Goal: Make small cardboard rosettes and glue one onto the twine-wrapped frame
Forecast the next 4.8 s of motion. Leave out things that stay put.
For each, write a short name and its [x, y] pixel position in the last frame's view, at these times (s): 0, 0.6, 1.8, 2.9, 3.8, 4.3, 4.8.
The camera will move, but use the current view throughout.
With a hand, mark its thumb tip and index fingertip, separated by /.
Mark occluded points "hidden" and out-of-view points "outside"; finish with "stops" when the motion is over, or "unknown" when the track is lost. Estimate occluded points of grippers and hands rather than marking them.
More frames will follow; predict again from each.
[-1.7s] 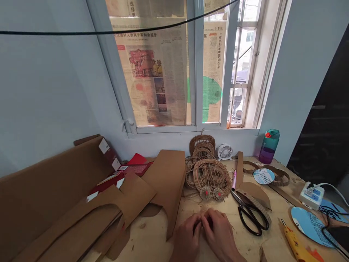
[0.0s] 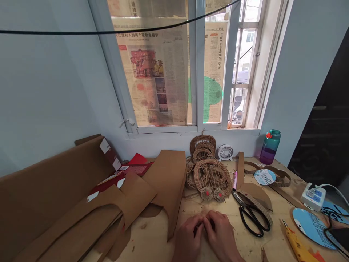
left hand: [201, 226]/[207, 224] [200, 227]/[205, 232] [201, 228]/[205, 232] [200, 228]/[206, 227] [200, 227]/[205, 230] stops

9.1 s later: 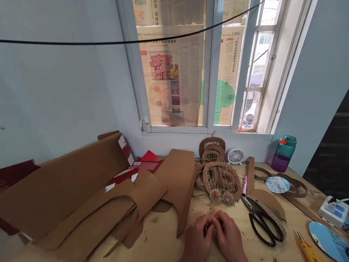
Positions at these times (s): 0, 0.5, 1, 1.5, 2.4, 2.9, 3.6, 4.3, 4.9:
left hand: [210, 228]/[215, 230] [209, 226]/[215, 227] [210, 228]/[215, 229] [210, 227]/[215, 229] [210, 229]/[217, 232] [210, 227]/[216, 226] [209, 229]/[215, 232] [211, 225]/[217, 222] [209, 226]/[215, 230]

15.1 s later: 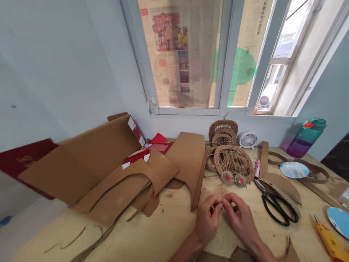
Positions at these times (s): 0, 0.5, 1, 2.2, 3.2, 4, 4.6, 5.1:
right hand: [223, 200]/[222, 206] [224, 200]/[224, 205] [224, 200]/[224, 206] [224, 198]/[224, 204] [225, 199]/[227, 206] [226, 204]/[226, 207] [225, 203]/[227, 207] [225, 199]/[229, 210]

